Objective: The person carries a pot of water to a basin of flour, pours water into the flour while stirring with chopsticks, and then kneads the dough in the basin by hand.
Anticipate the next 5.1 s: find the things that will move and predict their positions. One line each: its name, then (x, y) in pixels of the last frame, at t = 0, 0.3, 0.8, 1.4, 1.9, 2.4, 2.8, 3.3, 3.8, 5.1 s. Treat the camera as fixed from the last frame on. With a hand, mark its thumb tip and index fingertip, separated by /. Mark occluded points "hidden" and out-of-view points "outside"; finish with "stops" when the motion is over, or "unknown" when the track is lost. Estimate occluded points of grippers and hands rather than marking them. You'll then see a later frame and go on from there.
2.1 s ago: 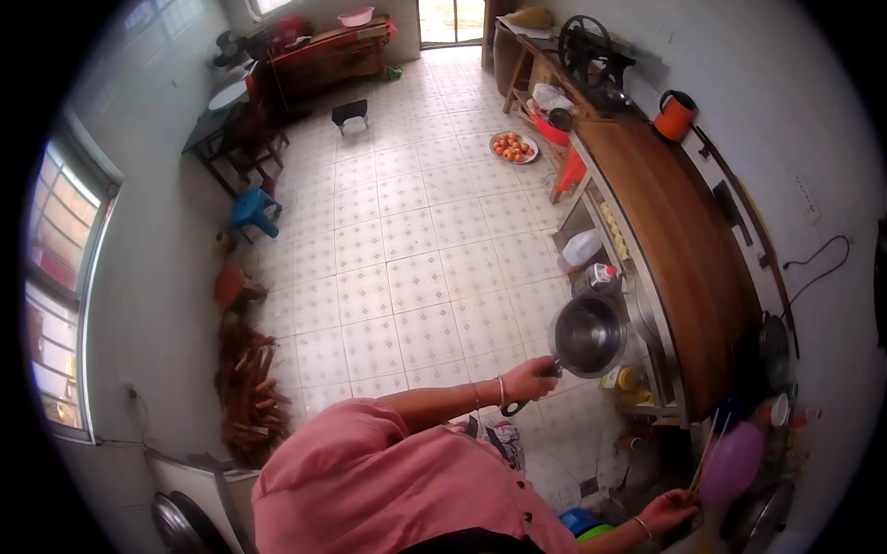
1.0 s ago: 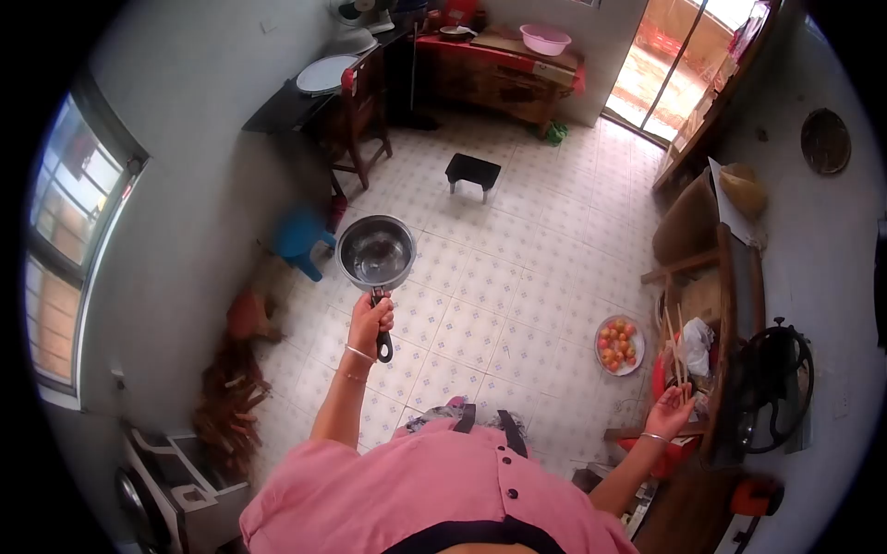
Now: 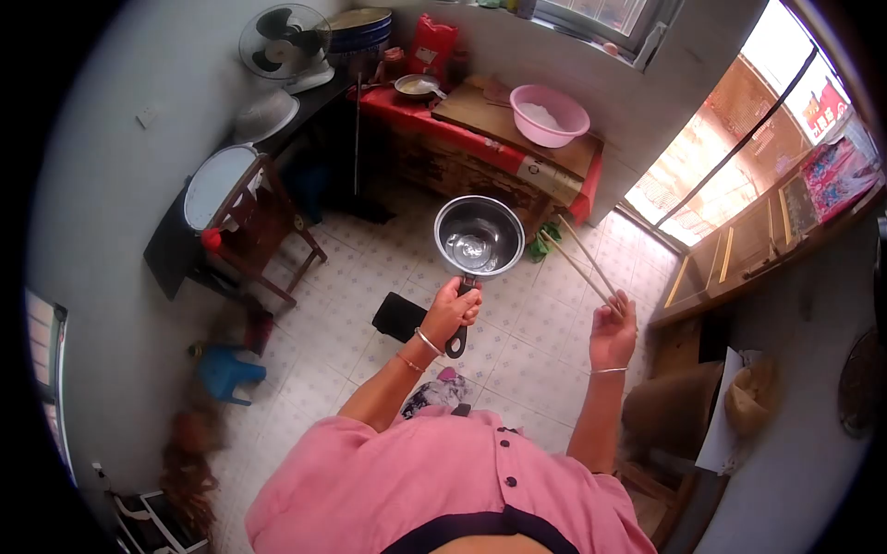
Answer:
steel saucepan with black handle: (480, 238) (524, 138) (539, 77) (523, 60) (532, 62) (534, 62) (532, 61) (529, 62) (528, 60) (536, 63)
pair of wooden chopsticks: (585, 266) (612, 192) (595, 104) (557, 99) (548, 92) (554, 95) (568, 98) (567, 101) (558, 98) (577, 100)
left hand: (477, 293)/(478, 290) (524, 175)/(523, 175) (544, 98)/(541, 98) (521, 73)/(520, 74) (531, 74)/(530, 75) stops
right hand: (636, 305)/(622, 294) (652, 215)/(640, 209) (615, 110)/(609, 111) (564, 96)/(562, 100) (553, 88)/(551, 92) (559, 92)/(559, 95) (567, 96)/(565, 99) (571, 95)/(569, 99) (565, 93)/(563, 97) (574, 98)/(573, 100)

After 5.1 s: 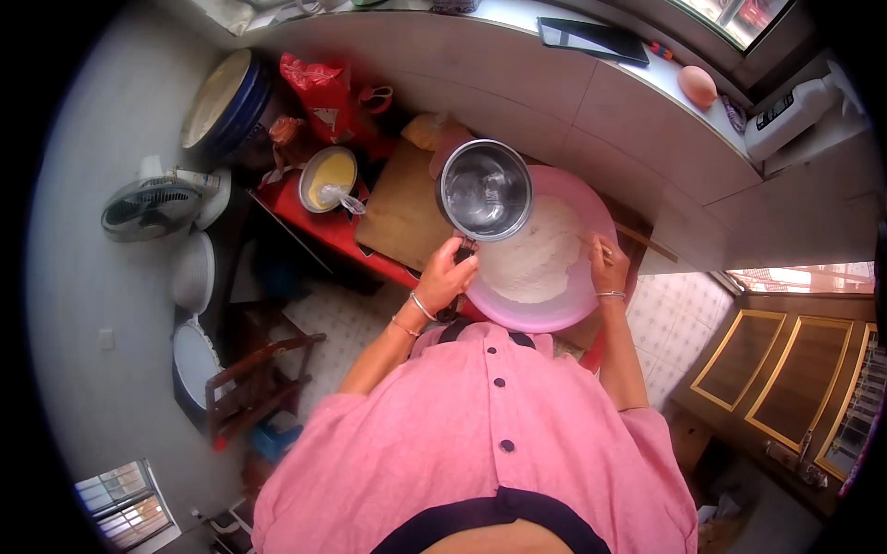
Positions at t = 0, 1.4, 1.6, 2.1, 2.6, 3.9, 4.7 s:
steel saucepan with black handle: (484, 191) (454, 218) (449, 211) (457, 179) (476, 161) (485, 214) (461, 222)
pair of wooden chopsticks: (592, 245) (522, 268) (568, 241) (526, 240) (509, 256) (545, 279) (589, 241)
left hand: (476, 259)/(476, 254) (455, 284)/(453, 283) (451, 275)/(449, 273) (452, 243)/(449, 245) (463, 222)/(458, 224) (479, 283)/(478, 279) (463, 289)/(460, 289)
right hand: (585, 243)/(585, 240) (527, 270)/(526, 266) (566, 237)/(564, 235) (532, 238)/(533, 236) (520, 252)/(520, 251) (548, 280)/(548, 274) (578, 240)/(578, 239)

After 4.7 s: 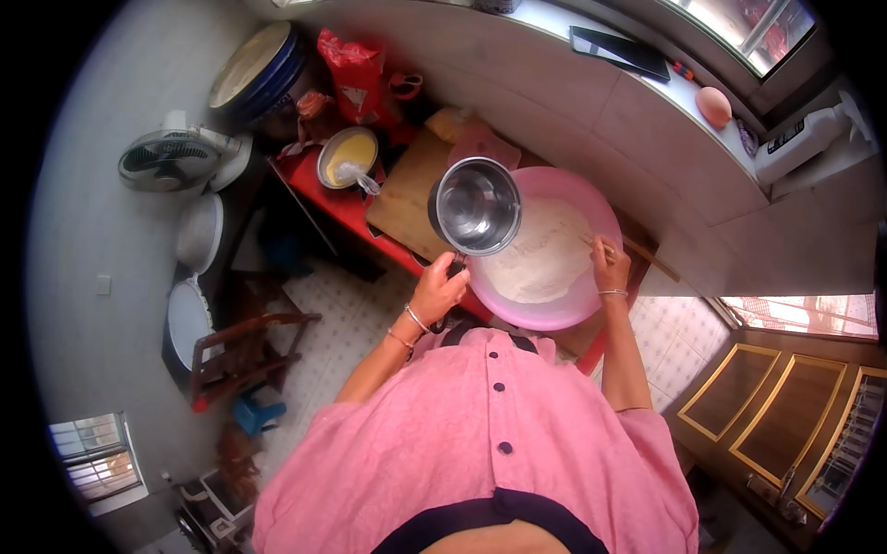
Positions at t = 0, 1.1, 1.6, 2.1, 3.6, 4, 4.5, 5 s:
steel saucepan with black handle: (475, 206) (491, 153) (508, 143) (520, 155) (497, 197) (487, 199) (484, 189) (489, 177)
pair of wooden chopsticks: (596, 245) (545, 233) (514, 239) (530, 246) (523, 292) (578, 260) (578, 248) (514, 249)
left hand: (469, 272)/(466, 272) (471, 211)/(465, 212) (482, 198)/(477, 198) (495, 212)/(491, 210) (487, 265)/(484, 262) (477, 267)/(475, 266) (475, 256)/(470, 254) (472, 240)/(470, 239)
right hand: (586, 242)/(585, 242) (549, 233)/(550, 232) (522, 240)/(525, 236) (533, 248)/(534, 245) (534, 288)/(533, 284) (573, 248)/(574, 246) (566, 241)/(567, 240) (525, 250)/(523, 248)

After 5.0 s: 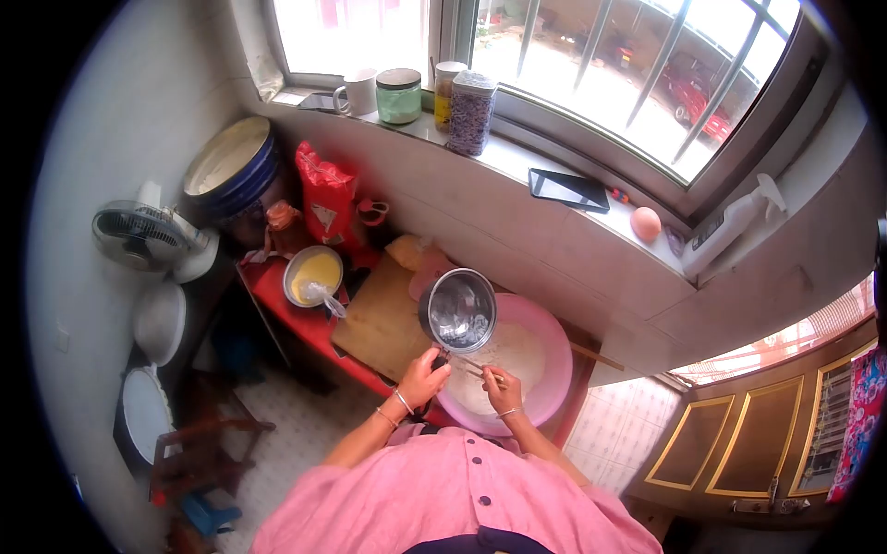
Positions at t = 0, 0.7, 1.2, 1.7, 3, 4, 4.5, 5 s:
steel saucepan with black handle: (459, 312) (467, 298) (472, 300) (469, 314) (479, 353) (462, 338) (453, 314) (457, 290)
pair of wooden chopsticks: (480, 370) (496, 360) (489, 371) (535, 364) (569, 366) (491, 401) (524, 358) (531, 352)
left hand: (448, 367)/(444, 366) (454, 351)/(446, 351) (458, 354)/(452, 355) (458, 370)/(452, 370) (471, 409)/(466, 405) (457, 394)/(454, 391) (445, 369)/(436, 371) (445, 342)/(436, 344)
right hand: (489, 369)/(487, 368) (500, 359)/(500, 357) (491, 371)/(491, 367) (535, 359)/(533, 358) (558, 369)/(558, 365) (501, 401)/(500, 397) (521, 351)/(521, 350) (528, 346)/(528, 345)

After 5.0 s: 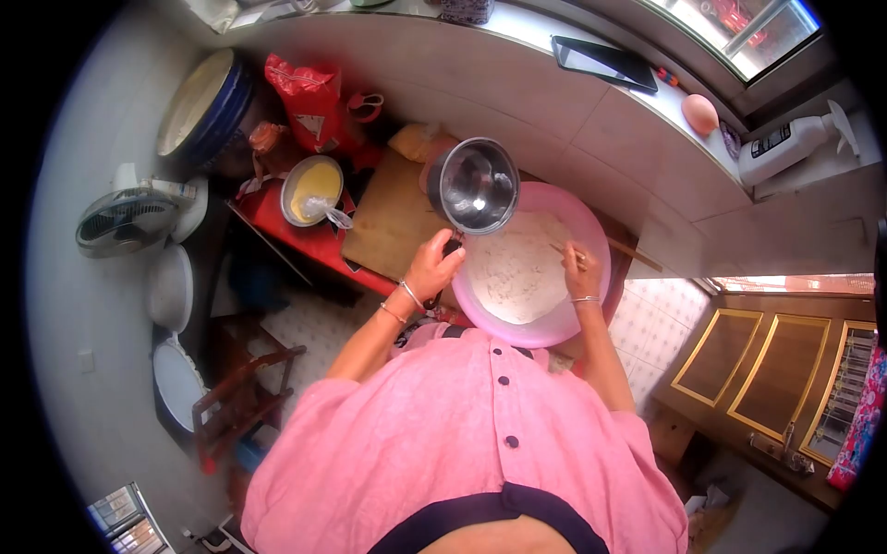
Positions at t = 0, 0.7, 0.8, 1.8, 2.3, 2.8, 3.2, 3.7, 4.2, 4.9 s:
steel saucepan with black handle: (474, 186) (484, 168) (484, 168) (494, 205) (491, 228) (488, 246) (487, 258) (487, 267) (494, 266) (510, 279)
pair of wooden chopsticks: (565, 253) (576, 251) (585, 248) (527, 292) (590, 274) (560, 288) (554, 311) (598, 283) (547, 325) (574, 302)
left hand: (464, 250)/(454, 253) (467, 228)/(456, 229) (467, 228)/(456, 229) (483, 271)/(478, 269) (483, 296)/(477, 296) (482, 314)/(473, 313) (483, 325)/(473, 324) (483, 332)/(472, 332) (487, 332)/(477, 332) (499, 339)/(488, 337)
right hand: (563, 247)/(562, 245) (570, 246)/(571, 243) (579, 243)/(579, 241) (529, 296)/(528, 290) (581, 267)/(580, 264) (564, 287)/(562, 282) (559, 312)/(558, 306) (596, 282)/(594, 278) (560, 318)/(559, 313) (588, 293)/(587, 291)

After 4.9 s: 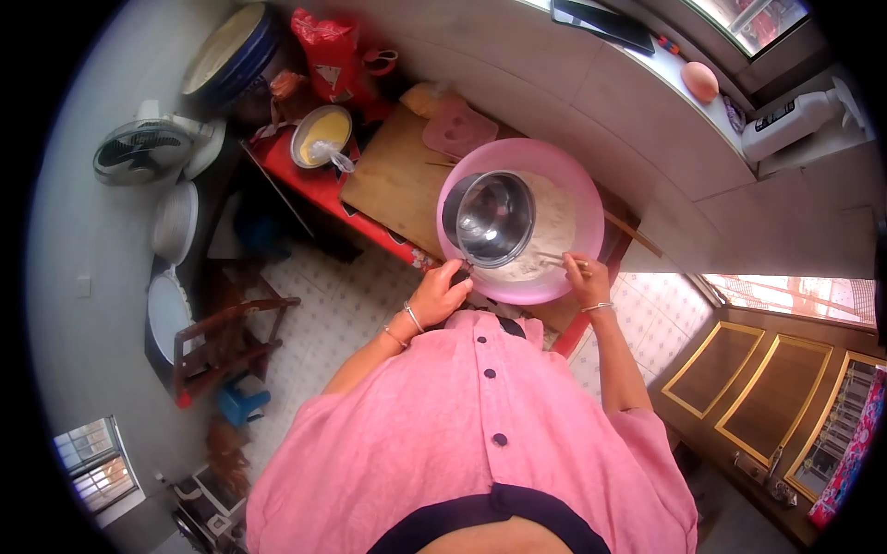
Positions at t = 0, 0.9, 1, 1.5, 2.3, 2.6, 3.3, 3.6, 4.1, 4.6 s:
steel saucepan with black handle: (491, 219) (452, 168) (454, 162) (463, 132) (467, 120) (470, 114) (469, 116) (463, 119) (450, 131) (446, 154)
pair of wooden chopsticks: (560, 260) (578, 227) (585, 214) (584, 198) (571, 189) (502, 211) (494, 207) (527, 207) (509, 223) (545, 202)
left hand: (472, 279)/(462, 277) (442, 233)/(435, 234) (441, 227)/(435, 228) (441, 191)/(437, 193) (442, 172)/(435, 171) (444, 167)/(439, 167) (447, 169)/(442, 168) (441, 174)/(435, 176) (430, 192)/(423, 194) (431, 218)/(425, 220)
right hand: (575, 252)/(574, 251) (577, 214)/(575, 214) (576, 204)/(575, 205) (578, 183)/(574, 188) (573, 185)/(570, 189) (514, 204)/(511, 207) (507, 203)/(505, 205) (524, 202)/(525, 202) (517, 226)/(515, 226) (544, 196)/(542, 198)

